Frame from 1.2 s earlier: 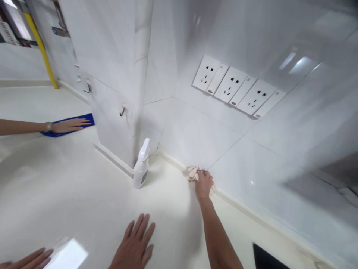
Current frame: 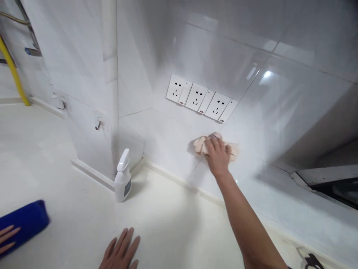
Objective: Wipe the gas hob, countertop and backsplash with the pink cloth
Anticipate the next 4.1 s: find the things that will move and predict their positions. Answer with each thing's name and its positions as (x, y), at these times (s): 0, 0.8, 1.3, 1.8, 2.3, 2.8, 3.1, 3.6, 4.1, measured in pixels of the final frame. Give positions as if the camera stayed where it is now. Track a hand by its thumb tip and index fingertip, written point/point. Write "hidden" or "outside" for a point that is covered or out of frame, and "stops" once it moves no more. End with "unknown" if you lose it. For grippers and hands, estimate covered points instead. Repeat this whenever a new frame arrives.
pink cloth: (215, 146) (204, 146) (227, 156) (230, 154) (235, 160) (224, 153) (235, 160) (228, 154) (205, 141)
right hand: (208, 150)/(206, 141) (202, 149)/(199, 140) (226, 161)/(225, 149) (229, 159)/(226, 150) (231, 161)/(232, 151) (222, 155)/(219, 147) (232, 164)/(232, 154) (225, 156)/(223, 149) (203, 140)/(198, 137)

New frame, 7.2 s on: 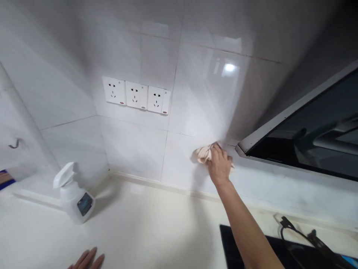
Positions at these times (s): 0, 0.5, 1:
pink cloth: (213, 155) (212, 123) (165, 172)
right hand: (211, 159)/(210, 149) (210, 128)/(216, 115) (159, 178)/(150, 172)

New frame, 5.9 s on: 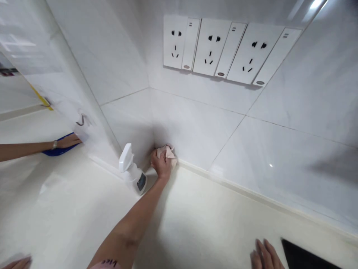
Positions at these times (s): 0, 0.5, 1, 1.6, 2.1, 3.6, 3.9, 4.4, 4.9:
pink cloth: (166, 156) (175, 161) (216, 177) (230, 202) (228, 198) (304, 219) (266, 216) (189, 183) (185, 190)
left hand: (166, 158)/(165, 153) (183, 164)/(181, 160) (229, 193)/(228, 182) (172, 220)/(175, 207) (165, 226)/(168, 211) (166, 226)/(168, 211) (167, 226)/(169, 211) stops

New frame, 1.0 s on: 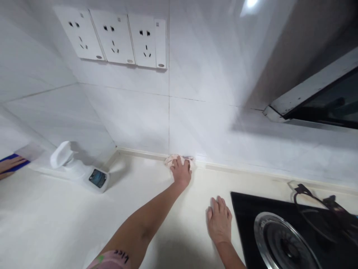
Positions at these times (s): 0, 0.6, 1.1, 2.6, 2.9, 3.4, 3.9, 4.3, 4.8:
pink cloth: (179, 161) (190, 179) (190, 176) (240, 174) (222, 181) (155, 173) (151, 180) (220, 186) (177, 193)
left hand: (189, 171)/(188, 163) (137, 208)/(140, 197) (131, 216)/(134, 202) (132, 216)/(135, 202) (133, 216)/(135, 203) (133, 219)/(136, 205) (132, 217)/(135, 205) stops
right hand: (211, 209)/(212, 200) (211, 210)/(211, 200) (181, 185)/(180, 176) (234, 178)/(237, 171) (227, 181)/(233, 178) (148, 178)/(156, 167) (153, 191)/(150, 180) (215, 188)/(222, 180) (184, 194)/(182, 178)

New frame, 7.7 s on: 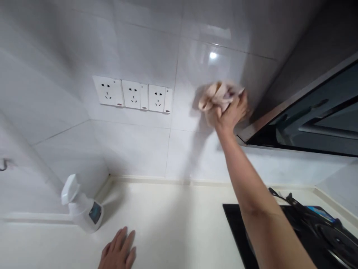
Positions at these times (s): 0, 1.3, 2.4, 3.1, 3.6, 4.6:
pink cloth: (220, 99) (212, 71) (114, 126) (123, 177) (130, 185) (224, 187)
left hand: (130, 249)/(132, 233) (133, 252)/(137, 236) (142, 255)/(143, 236) (139, 262)/(141, 240) (129, 256)/(134, 238) (126, 251)/(131, 230)
right hand: (216, 95)/(237, 84) (195, 77)/(210, 58) (103, 136)/(96, 125) (115, 185)/(106, 182) (128, 195)/(122, 186) (223, 192)/(222, 182)

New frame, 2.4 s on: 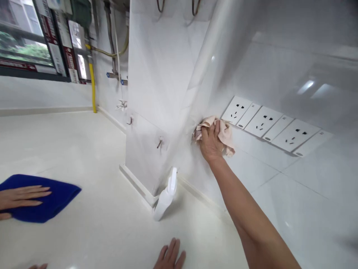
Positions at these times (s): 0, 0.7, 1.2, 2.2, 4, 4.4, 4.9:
pink cloth: (215, 134) (188, 178) (190, 188) outside outside outside (240, 246)
left hand: outside/(186, 251) outside/(184, 254) (177, 267)/(185, 251) (176, 257)/(183, 238) (173, 257)/(188, 241) (178, 261)/(189, 240) (178, 262)/(181, 243)
right hand: (201, 138)/(201, 127) (180, 181)/(175, 173) (186, 197)/(184, 185) outside outside outside (232, 244)/(240, 235)

